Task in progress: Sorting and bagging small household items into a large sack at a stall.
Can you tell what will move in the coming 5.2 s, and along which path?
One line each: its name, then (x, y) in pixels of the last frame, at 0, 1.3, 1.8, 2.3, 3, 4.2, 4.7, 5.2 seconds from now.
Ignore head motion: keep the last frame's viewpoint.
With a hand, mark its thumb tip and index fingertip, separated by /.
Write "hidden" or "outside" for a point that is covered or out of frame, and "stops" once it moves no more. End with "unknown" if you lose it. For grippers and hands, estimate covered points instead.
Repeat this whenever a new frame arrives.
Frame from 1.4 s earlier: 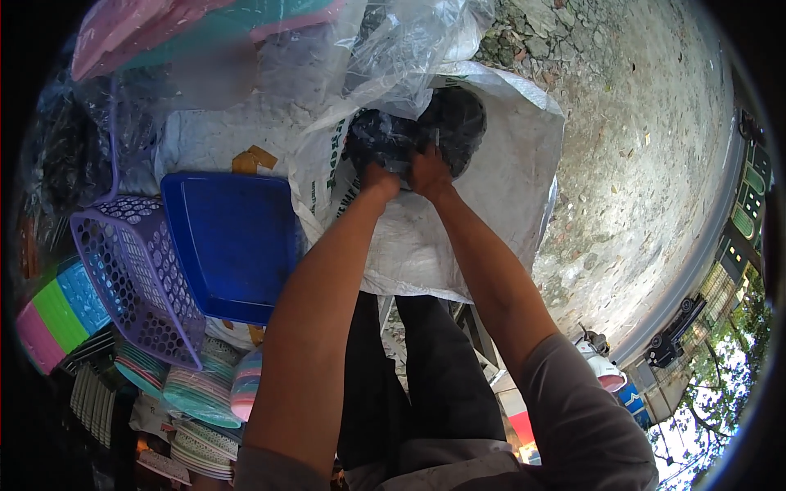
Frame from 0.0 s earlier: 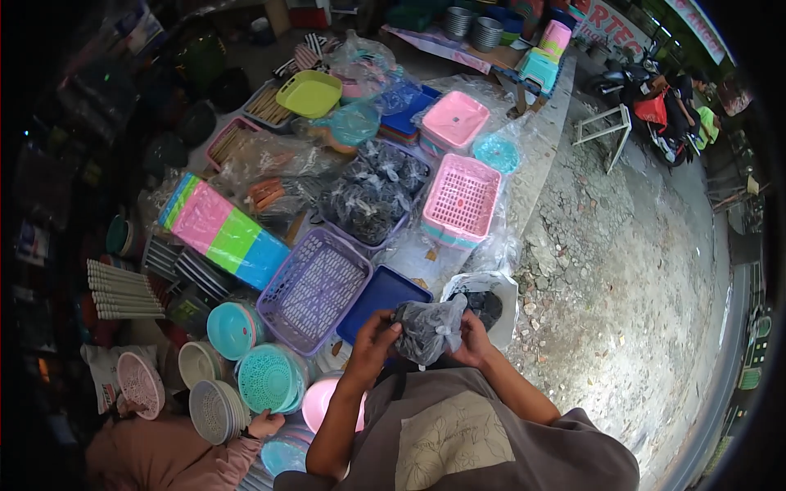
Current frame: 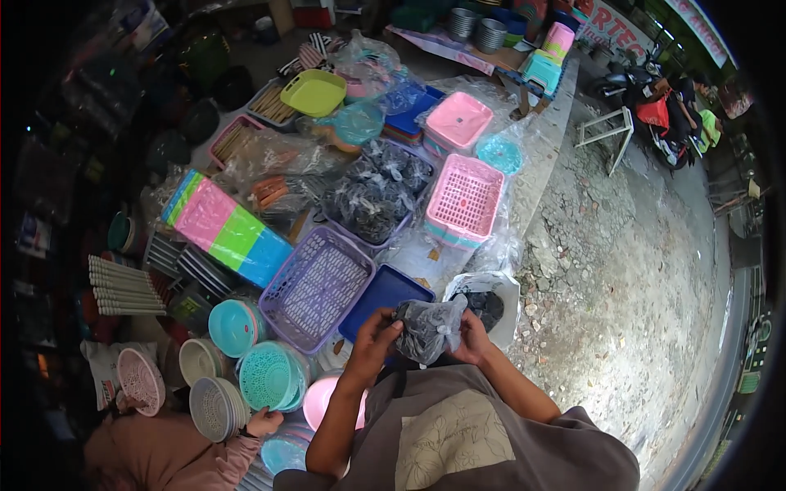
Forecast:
clear plastic bag of dark items: (430, 329) (397, 304) (363, 315) (370, 296) (361, 181) hidden hidden hidden
left hand: (395, 323)/(400, 318) (381, 296)/(386, 284) (369, 297)/(392, 280) (344, 283)/(365, 274) (342, 187)/(346, 185) (465, 322)/(466, 316) (470, 327)/(466, 325) (473, 316)/(471, 327)
right hand: (455, 313)/(432, 311) (424, 281)/(418, 279) (384, 317)/(373, 303) (404, 282)/(392, 273) (374, 169)/(374, 166) (472, 324)/(472, 320) (481, 323)/(487, 325) (485, 325)/(490, 323)

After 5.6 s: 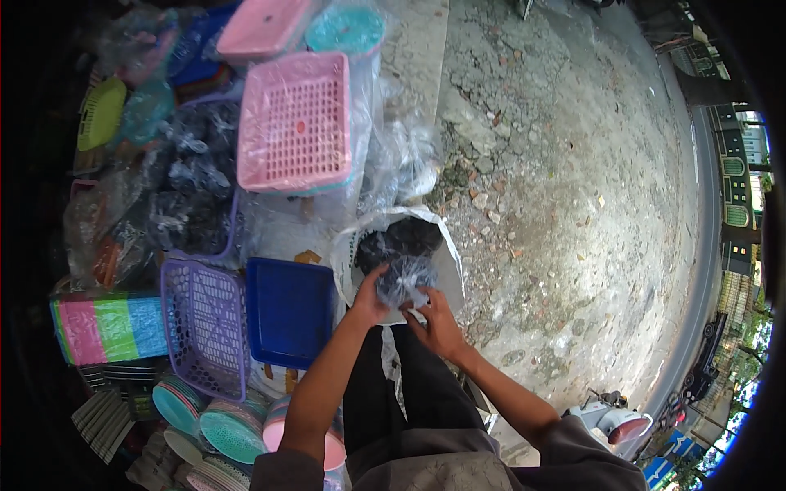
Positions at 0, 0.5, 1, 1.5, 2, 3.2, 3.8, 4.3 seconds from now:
clear plastic bag of dark items: (404, 281) (352, 389) (297, 434) (244, 402) (199, 443) (195, 424) (174, 382) (188, 206)
left hand: (385, 265)/(401, 266) (294, 373)/(326, 348) outside/(222, 433) (199, 415)/(196, 381) (208, 412)/(219, 378) (182, 424)/(172, 403) (158, 411)/(157, 385) (181, 232)/(185, 227)
right hand: (412, 315)/(411, 308) (410, 370)/(373, 342) (326, 371)/(287, 378) (275, 370)/(246, 364) (206, 477)/(179, 442) (204, 421)/(185, 396) (170, 359)/(162, 342) (195, 178)/(201, 176)

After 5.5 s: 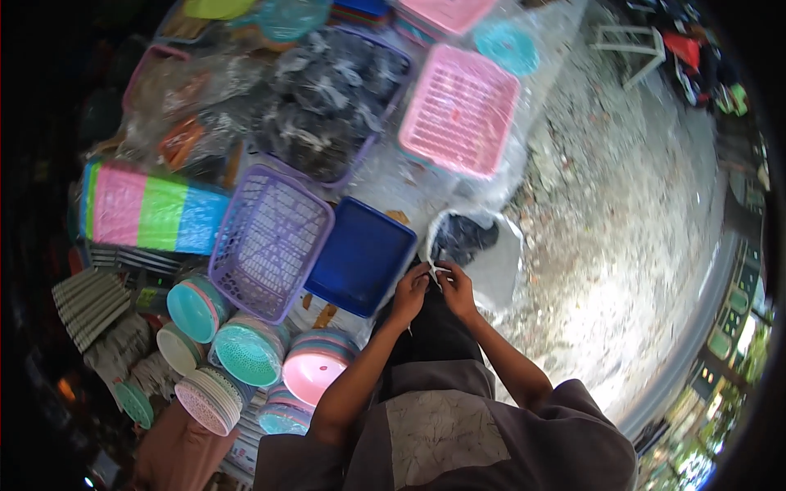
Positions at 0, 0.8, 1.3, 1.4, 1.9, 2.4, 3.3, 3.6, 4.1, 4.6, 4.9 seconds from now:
clear plastic bag of dark items: hidden (449, 241) (463, 246) (472, 249) (466, 243) (479, 271) (474, 346) (422, 354) (352, 392) (308, 403) (300, 402)
left hand: (426, 279)/(428, 267) (454, 245)/(453, 245) (461, 253)/(461, 254) (470, 256)/(469, 256) (469, 250)/(466, 251) (464, 256)/(477, 260) (432, 412)/(433, 351) (374, 391)/(372, 354) (322, 360)/(335, 334) (310, 355)/(333, 332) (300, 365)/(317, 342)
right hand: (439, 274)/(439, 265) (464, 229)/(457, 233) (476, 245)/(475, 247) (483, 249)/(482, 251) (483, 240)/(484, 246) (467, 304)/(470, 300) (494, 305)/(466, 296) (451, 324)/(431, 300) (376, 407)/(352, 358) (340, 439)/(294, 404) (319, 420)/(286, 391)

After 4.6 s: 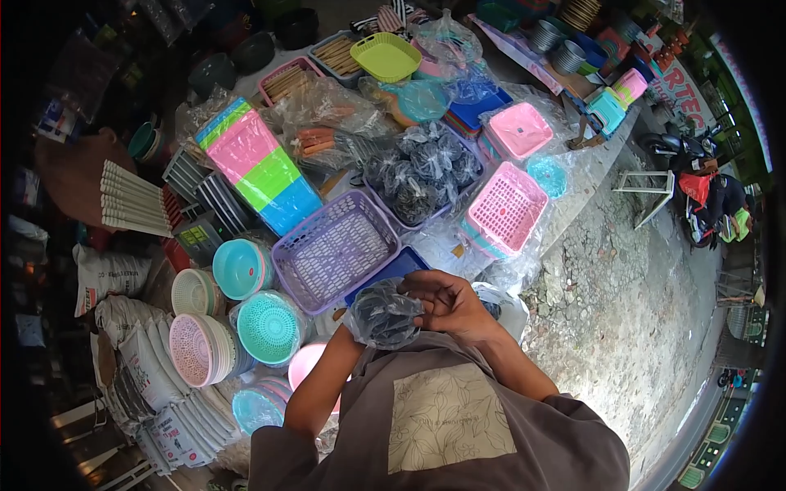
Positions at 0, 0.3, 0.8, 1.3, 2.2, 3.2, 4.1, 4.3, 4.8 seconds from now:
clear plastic bag of dark items: (384, 315) (375, 317) (383, 297) (405, 268) (442, 180) hidden hidden hidden hidden
left hand: (391, 293)/(412, 285) (381, 296)/(399, 287) (354, 287)/(367, 280) (366, 266)/(370, 253) (440, 203)/(433, 190) (459, 326)/(461, 322) (477, 320)/(470, 316) (475, 319)/(470, 317) (460, 316)/(456, 319)
right hand: (421, 321)/(408, 278) (406, 311)/(395, 280) (413, 265)/(404, 257) (420, 257)/(411, 254) (441, 198)/(449, 183) (466, 325)/(466, 324) (480, 312)/(490, 312) (482, 313)/(490, 312) (485, 332)/(485, 334)

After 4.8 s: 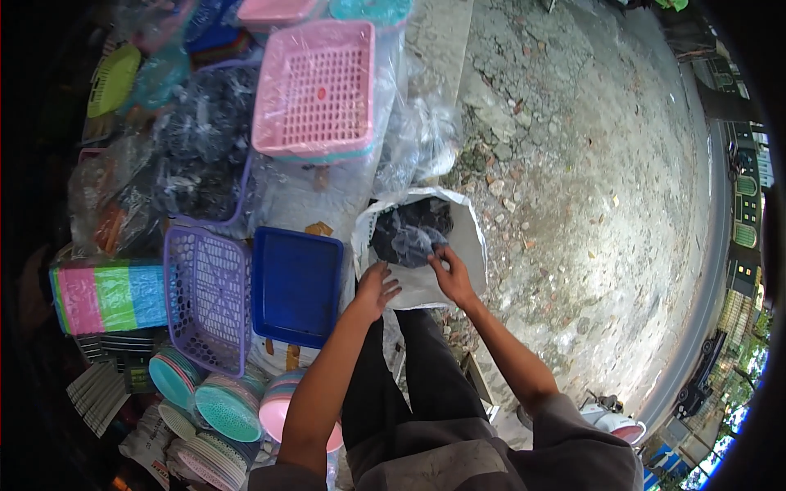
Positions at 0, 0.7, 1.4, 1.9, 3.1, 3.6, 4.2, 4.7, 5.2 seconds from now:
clear plastic bag of dark items: (414, 244) (289, 353) (235, 417) (205, 402) (165, 382) (185, 327) (189, 115) (199, 88) (197, 88)
left hand: (387, 262)/(391, 261) (247, 385)/(256, 346) (205, 465)/(170, 423) (189, 427)/(162, 387) (162, 379)/(167, 355) (148, 358)/(134, 333) (165, 133)/(172, 131) (195, 108)/(195, 103) (288, 268)/(290, 259)
right hand: (435, 258)/(440, 259) (339, 347)/(317, 292) (240, 373)/(233, 372) (199, 378)/(184, 357) (137, 361)/(126, 346) (185, 273)/(182, 276) (183, 82)/(196, 81) (201, 80)/(207, 71) (296, 264)/(296, 255)

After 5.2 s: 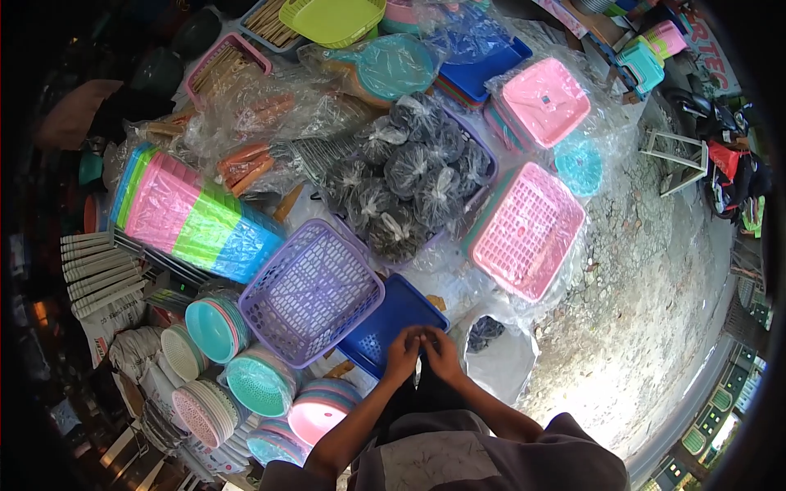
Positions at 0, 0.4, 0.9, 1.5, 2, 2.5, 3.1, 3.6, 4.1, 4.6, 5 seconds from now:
clear plastic bag of dark items: hidden hidden hidden (462, 315) (475, 337) (469, 414) (420, 454) (419, 447) (379, 430) (362, 430) (370, 420)
left hand: (416, 335)/(418, 328) (450, 372)/(453, 365) (480, 348)/(479, 342) (467, 327)/(461, 323) (465, 342)/(460, 334) (443, 417)/(457, 395) (382, 475)/(384, 449) (387, 474)/(384, 452) (346, 410)/(360, 396) (330, 420)/(352, 406) (328, 431)/(327, 417)
right hand: (426, 338)/(426, 328) (471, 369)/(470, 364) (480, 347)/(480, 346) (464, 324)/(467, 321) (488, 355)/(490, 353) (496, 439)/(500, 423) (454, 436)/(435, 417) (434, 428)/(412, 405) (419, 457)/(400, 423) (403, 441)/(389, 421) (400, 401)/(389, 383)

